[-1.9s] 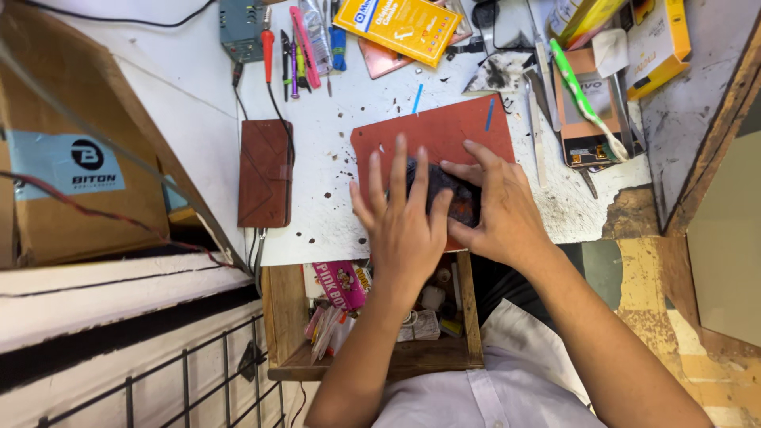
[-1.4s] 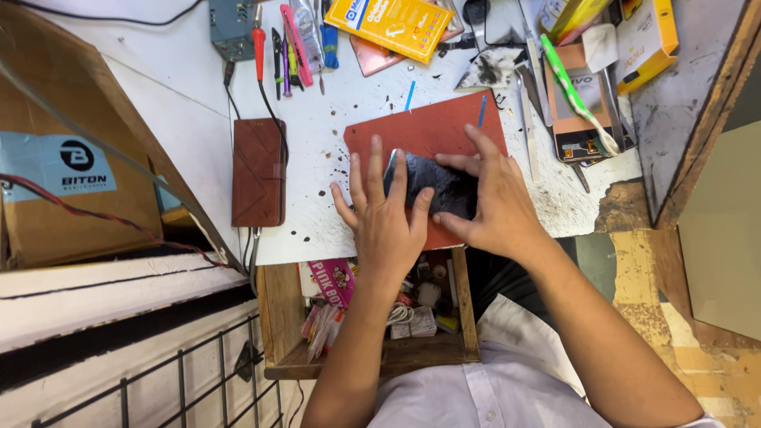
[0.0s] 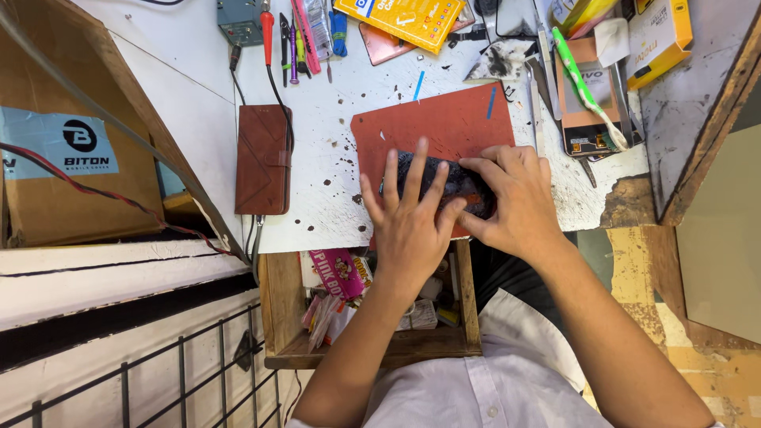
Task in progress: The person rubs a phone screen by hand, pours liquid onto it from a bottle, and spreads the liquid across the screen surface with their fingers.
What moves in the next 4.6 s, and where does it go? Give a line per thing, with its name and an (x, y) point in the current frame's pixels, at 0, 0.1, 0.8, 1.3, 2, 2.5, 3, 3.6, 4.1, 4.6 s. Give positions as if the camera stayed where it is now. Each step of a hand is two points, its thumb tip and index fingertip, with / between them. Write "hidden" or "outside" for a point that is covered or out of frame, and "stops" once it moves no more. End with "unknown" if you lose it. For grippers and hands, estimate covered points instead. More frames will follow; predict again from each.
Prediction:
left hand: (463, 202)/(445, 169) (461, 198)/(447, 155) (462, 190)/(450, 157) (463, 208)/(442, 166) (466, 197)/(450, 157) (468, 218)/(450, 181) (472, 197)/(452, 160) (470, 208)/(450, 169) (479, 196)/(458, 159) (283, 174)/(266, 156)
right hand: (458, 215)/(464, 163) (458, 216)/(467, 163) (460, 216)/(466, 162) (458, 218)/(469, 163) (460, 211)/(468, 161) (460, 221)/(467, 164) (466, 212)/(466, 161) (461, 216)/(478, 140) stops

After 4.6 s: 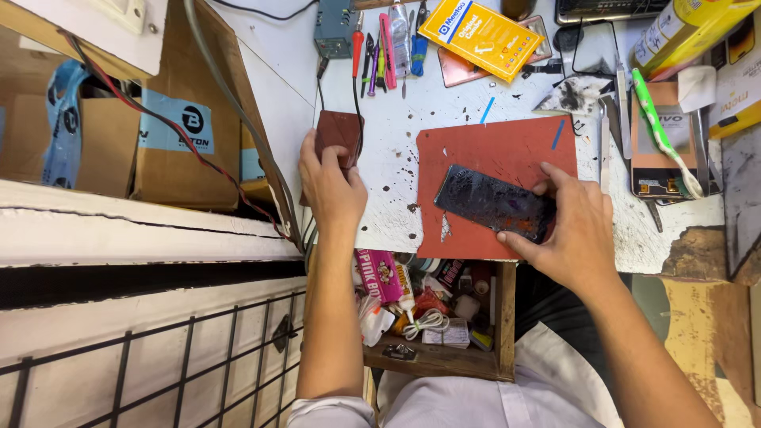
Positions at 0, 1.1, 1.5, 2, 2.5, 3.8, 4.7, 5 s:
left hand: (353, 169)/(342, 150) (315, 193)/(317, 152) (319, 188)/(330, 137) (299, 200)/(299, 157) (300, 204)/(299, 154) (526, 232)/(521, 194) (546, 215)/(525, 179) (541, 226)/(517, 192)
right hand: (505, 240)/(546, 165) (505, 241)/(545, 166) (506, 240)/(546, 166) (507, 237)/(548, 164) (506, 237)/(547, 165) (519, 237)/(552, 167) (524, 233)/(548, 168) (525, 231)/(540, 182)

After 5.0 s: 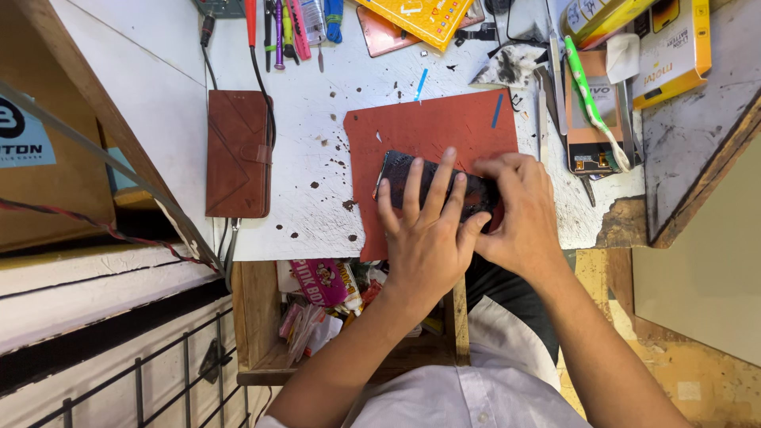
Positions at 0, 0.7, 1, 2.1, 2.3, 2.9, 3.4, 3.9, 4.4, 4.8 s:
phone in brown leather flip case: (239, 153) (239, 153) (239, 153) (239, 153) (239, 153) (251, 179) (245, 177) (245, 179) (245, 189) (245, 189)
left hand: (486, 217)/(459, 179) (482, 218)/(457, 174) (487, 206)/(461, 162) (484, 202)/(462, 163) (442, 201)/(410, 151) (279, 165)/(178, 128) (272, 148)/(185, 109) (270, 153)/(191, 92) (462, 225)/(443, 183) (468, 219)/(443, 181)
right hand: (469, 221)/(482, 168) (469, 221)/(478, 174) (466, 220)/(476, 176) (466, 220)/(475, 176) (454, 227)/(473, 178) (449, 225)/(471, 177) (450, 227)/(470, 179) (446, 227)/(469, 177) (455, 225)/(476, 174) (460, 227)/(474, 174)

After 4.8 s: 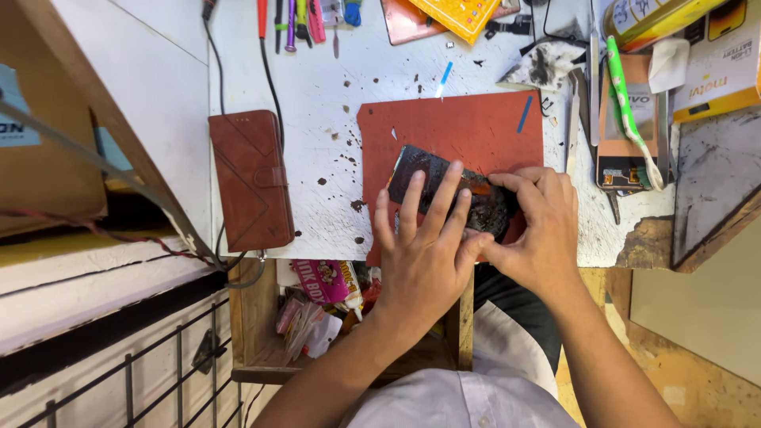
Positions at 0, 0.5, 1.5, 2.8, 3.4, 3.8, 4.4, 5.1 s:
black phone screen panel: (451, 191) (450, 195) (461, 194) (442, 197) (437, 208) (435, 214) (437, 212) (430, 210)
left hand: (487, 230)/(463, 186) (496, 220)/(466, 179) (507, 213)/(479, 155) (487, 229)/(464, 182) (480, 227)/(458, 196) (452, 228)/(439, 185) (278, 145)/(177, 94) (275, 147)/(175, 92)
right hand: (474, 235)/(496, 181) (478, 231)/(496, 181) (479, 231)/(504, 183) (467, 240)/(484, 186) (464, 246)/(477, 186) (456, 248)/(469, 192) (460, 248)/(481, 193) (451, 250)/(472, 191)

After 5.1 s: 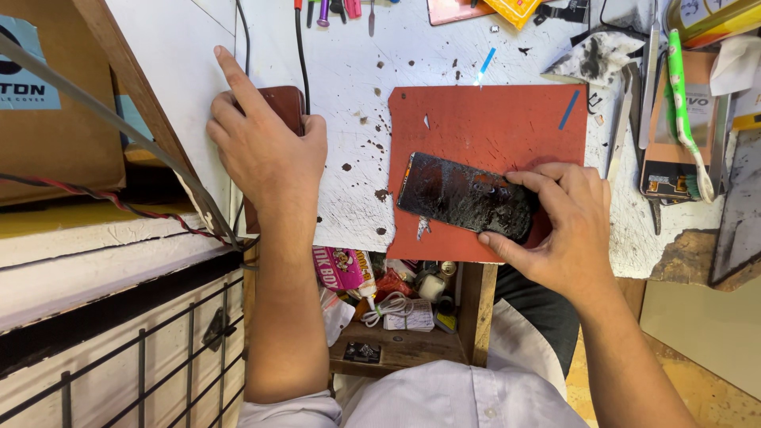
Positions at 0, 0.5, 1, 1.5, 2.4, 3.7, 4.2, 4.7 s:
left hand: (307, 121)/(212, 53) (442, 192)/(417, 152) (499, 237)/(473, 193) (502, 235)/(468, 182) (519, 227)/(480, 172) (511, 227)/(484, 175) (508, 225)/(487, 173) (517, 232)/(497, 179)

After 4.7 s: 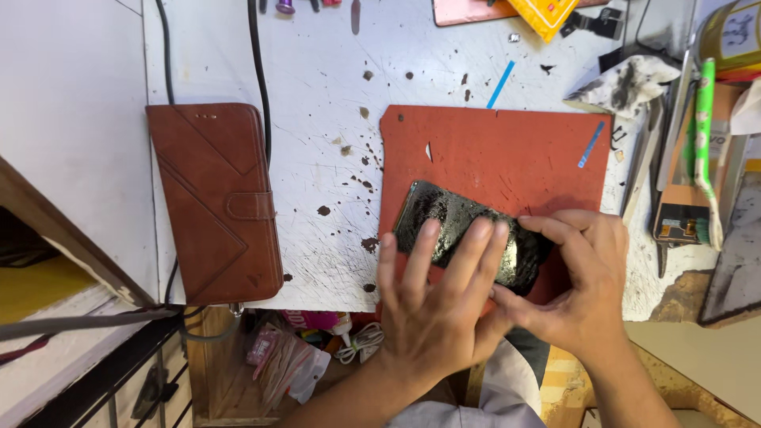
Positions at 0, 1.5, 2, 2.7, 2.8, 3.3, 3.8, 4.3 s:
black phone screen panel: (470, 237) (470, 233) (463, 241) (452, 242) (447, 241) (450, 187) (476, 240) (469, 241)
phone in brown leather flip case: (216, 202) (216, 202) (216, 202) (176, 183) (162, 196) (192, 170) (211, 249) (211, 249)
left hand: (528, 304)/(501, 227) (545, 330)/(514, 248) (494, 333)/(475, 294) (226, 147)/(16, 44) (203, 161)/outside (237, 155)/(10, 56) (452, 360)/(410, 308) outside/(517, 378)
right hand: (494, 290)/(528, 225) (488, 284)/(532, 224) (478, 283)/(510, 232) (473, 296)/(512, 241) (467, 289)/(504, 234) (463, 226)/(502, 177) (472, 279)/(525, 213) (489, 290)/(539, 217)

